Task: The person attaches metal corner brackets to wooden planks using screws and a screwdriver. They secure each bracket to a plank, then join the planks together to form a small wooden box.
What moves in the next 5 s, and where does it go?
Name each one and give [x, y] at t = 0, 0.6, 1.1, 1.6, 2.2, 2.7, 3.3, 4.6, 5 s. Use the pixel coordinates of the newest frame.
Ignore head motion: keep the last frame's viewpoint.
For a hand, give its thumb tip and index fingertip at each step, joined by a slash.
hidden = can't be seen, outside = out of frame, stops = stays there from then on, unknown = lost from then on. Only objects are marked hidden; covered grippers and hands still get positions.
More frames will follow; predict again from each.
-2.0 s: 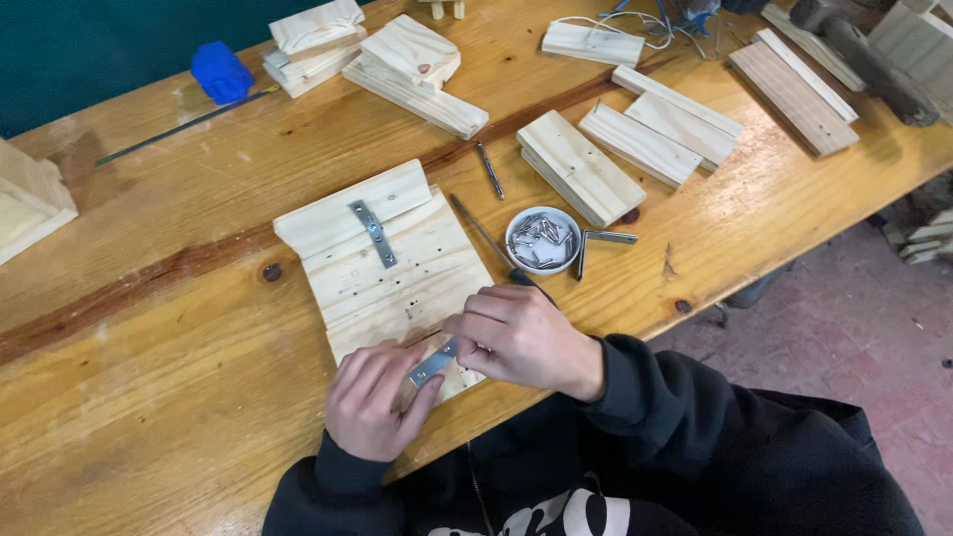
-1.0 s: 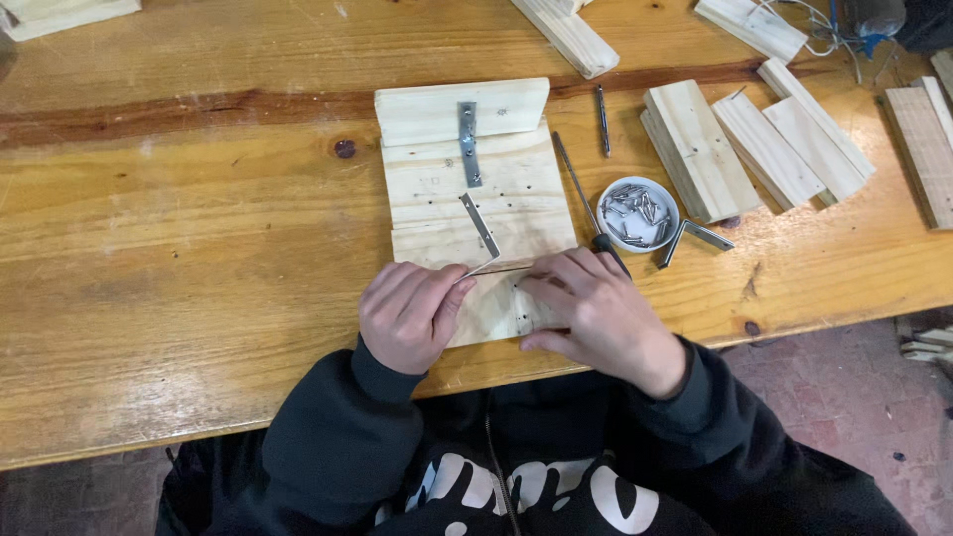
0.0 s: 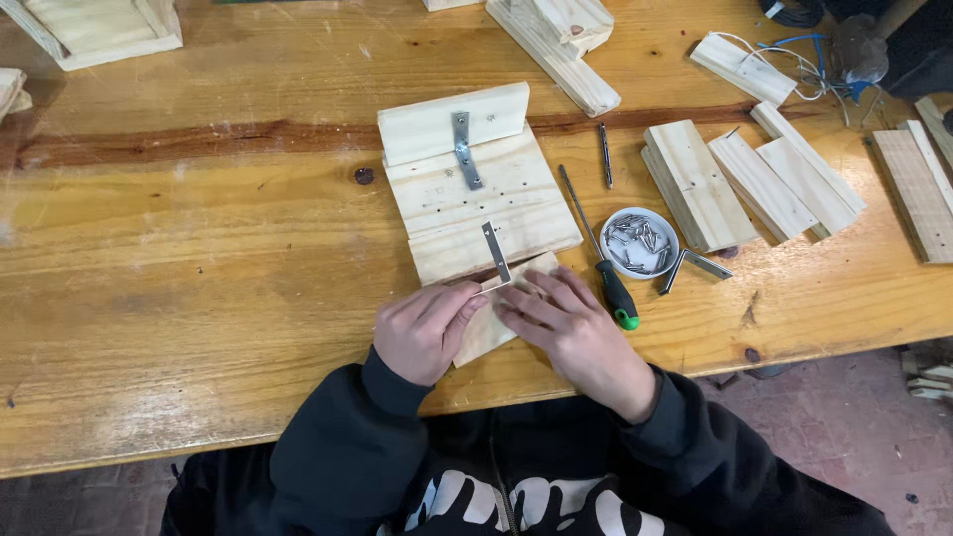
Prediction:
metal corner bracket: [500, 268] [495, 267] [484, 269] [490, 266] [518, 286] [519, 284] [513, 292] [518, 300] [519, 300]
wooden panel with bracketed side wall: [476, 188] [478, 187] [467, 165] stops
left hand: [482, 297]/[481, 291] [475, 290]/[473, 286] [470, 284]/[464, 283] [469, 288]/[470, 277] [495, 311]/[498, 305] [495, 309]/[502, 298] [483, 301]/[481, 282] [480, 310]/[482, 298] [484, 311]/[485, 298]
right hand: [515, 331]/[502, 316] [528, 341]/[512, 337] [479, 413]/[476, 346] [522, 396]/[486, 371] [530, 331]/[525, 301] [545, 291]/[541, 260] [532, 300]/[531, 275] [537, 309]/[536, 297] [553, 311]/[551, 270]

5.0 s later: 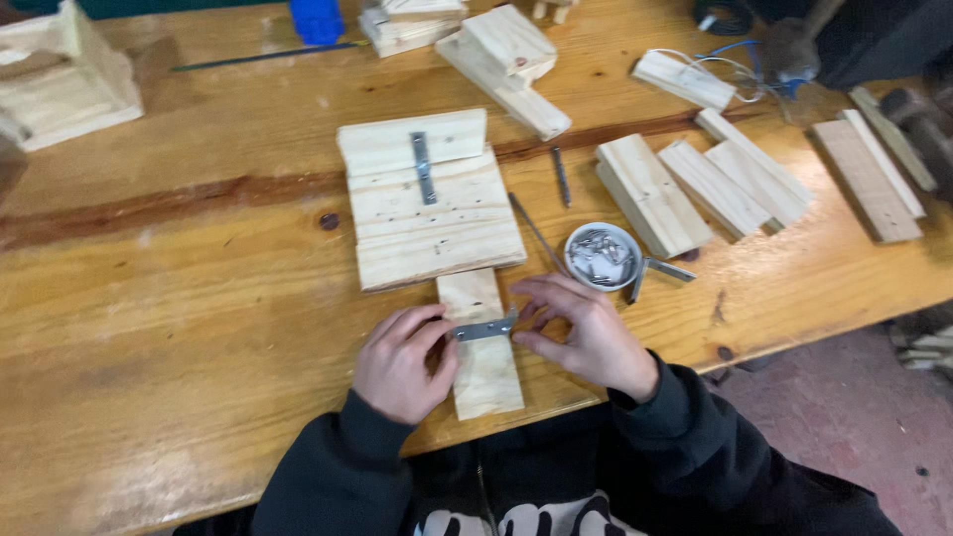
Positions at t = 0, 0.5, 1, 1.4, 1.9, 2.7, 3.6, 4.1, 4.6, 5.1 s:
left hand: [455, 342]/[455, 329] [451, 334]/[454, 325] [449, 333]/[453, 327] [451, 331]/[453, 328] [451, 332]/[455, 328] [455, 334]/[454, 327] [454, 333]/[455, 328] [453, 334]/[454, 329] [457, 333]/[456, 320] [474, 350]/[478, 333]
right hand: [521, 335]/[513, 295] [597, 266]/[592, 256] [599, 256]/[592, 260] [601, 274]/[582, 263] [614, 267]/[599, 262] [612, 262]/[608, 252] [602, 251]/[601, 257] [603, 252]/[599, 248] [591, 255]/[591, 250] [495, 349]/[482, 345]

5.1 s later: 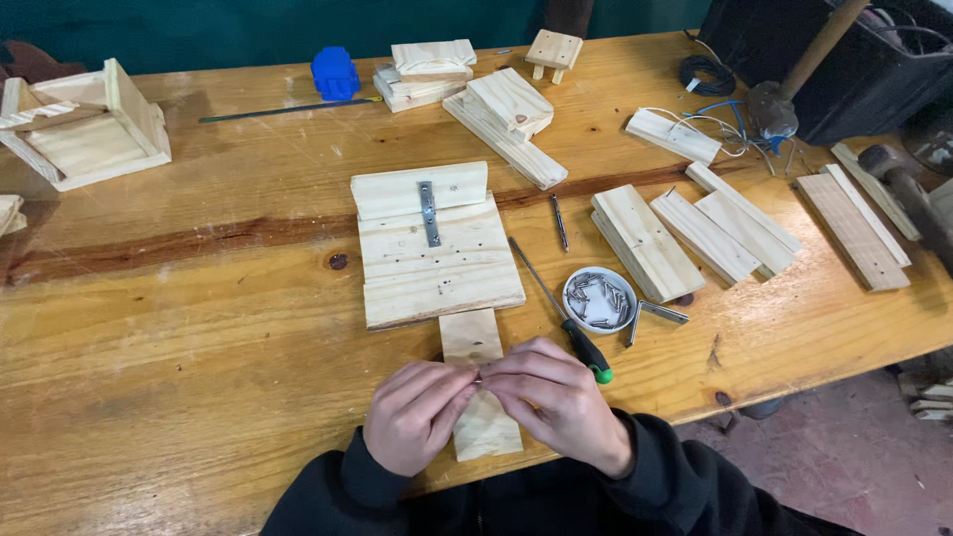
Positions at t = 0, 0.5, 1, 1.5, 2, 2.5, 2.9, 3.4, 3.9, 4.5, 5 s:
small steel screw: [478, 378] [477, 384] [492, 339] [484, 360] [485, 371] stops
left hand: [473, 390]/[477, 373] [471, 389]/[469, 382] [473, 383]/[465, 366] [464, 376]/[459, 373] [463, 383]/[460, 376] [463, 381]/[458, 374] [461, 380]/[456, 374] [460, 378]/[458, 373] [464, 378]/[460, 373] [487, 392]/[481, 380] [489, 399]/[485, 379]
right hand: [494, 389]/[481, 385] [479, 394]/[479, 378] [495, 352]/[490, 340] [490, 366]/[479, 332] [492, 373]/[488, 369] [494, 369]/[489, 363] [492, 366]/[489, 362] [494, 368]/[487, 365] [496, 372]/[492, 368] [534, 375]/[541, 329] [574, 353]/[595, 337]

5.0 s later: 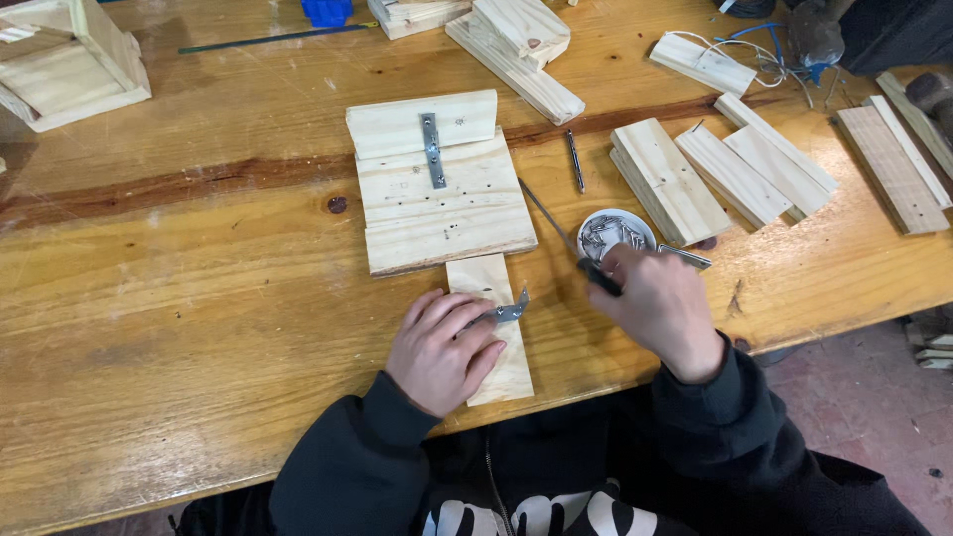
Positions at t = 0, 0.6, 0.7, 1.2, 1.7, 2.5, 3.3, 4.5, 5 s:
green and black screwdriver: [585, 265] [632, 230] [585, 240] [549, 245] [540, 238] [533, 258] [528, 251] [524, 255] [517, 260]
right hand: [589, 297]/[611, 282] [694, 211]/[803, 143] [631, 215]/[714, 127] [565, 229]/[604, 141] [536, 228]/[589, 142] [568, 237]/[584, 182] [516, 233]/[574, 172] [511, 246]/[564, 191] [516, 254]/[565, 194]

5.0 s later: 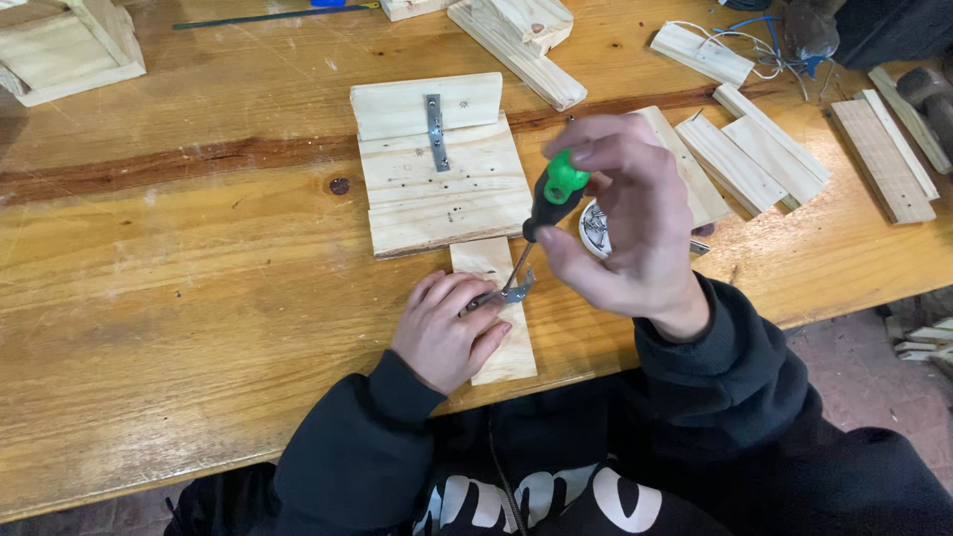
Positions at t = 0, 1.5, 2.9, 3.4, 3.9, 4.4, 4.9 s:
green and black screwdriver: [535, 229] [525, 235] [527, 237] [537, 231] [535, 227] [560, 224] [612, 206]
left hand: [508, 323]/[500, 309] [494, 309]/[488, 295] [492, 310]/[486, 295] [494, 309]/[488, 293] [495, 310]/[487, 294] [484, 322]/[475, 282] [510, 369]/[493, 296]
right hand: [529, 227]/[583, 165] [508, 234]/[554, 181] [543, 235]/[568, 178] [526, 218]/[575, 170] [520, 212]/[576, 162] [558, 215]/[617, 151] [607, 225]/[652, 229]

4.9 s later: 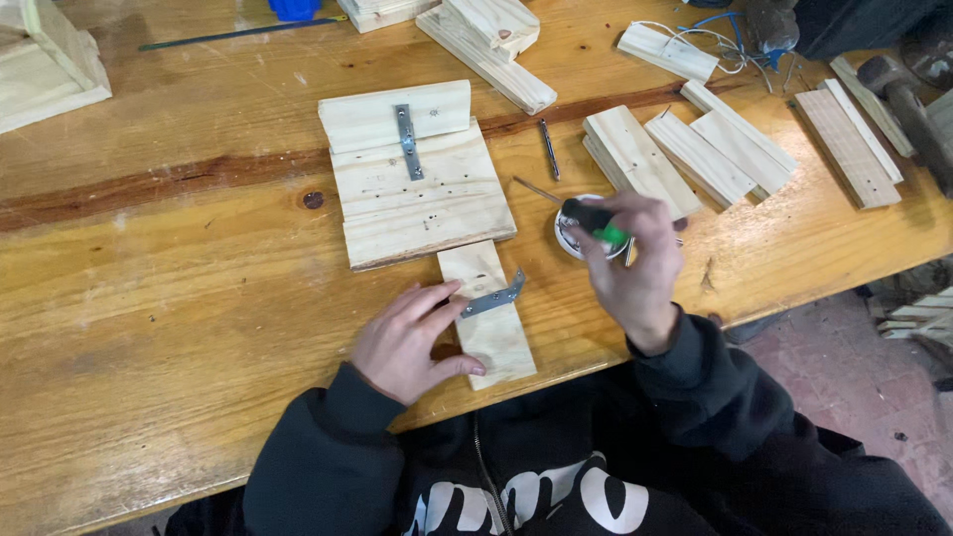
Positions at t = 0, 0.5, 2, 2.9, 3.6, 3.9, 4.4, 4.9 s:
metal corner bracket: [493, 301] [507, 300] [503, 300] [477, 313] [470, 314] [474, 312] [482, 307] [490, 302]
green and black screwdriver: [570, 208] [570, 249] [487, 221] stops
left hand: [488, 373]/[468, 302] [498, 351]/[476, 304] [474, 324]/[469, 310] stops
right hand: [571, 226]/[614, 228] [551, 293]/[565, 271] [581, 230]/[575, 225] [479, 297]/[484, 308] [468, 298]/[476, 305] [472, 302]/[476, 304] [467, 306]/[474, 300] [482, 313]/[504, 289]

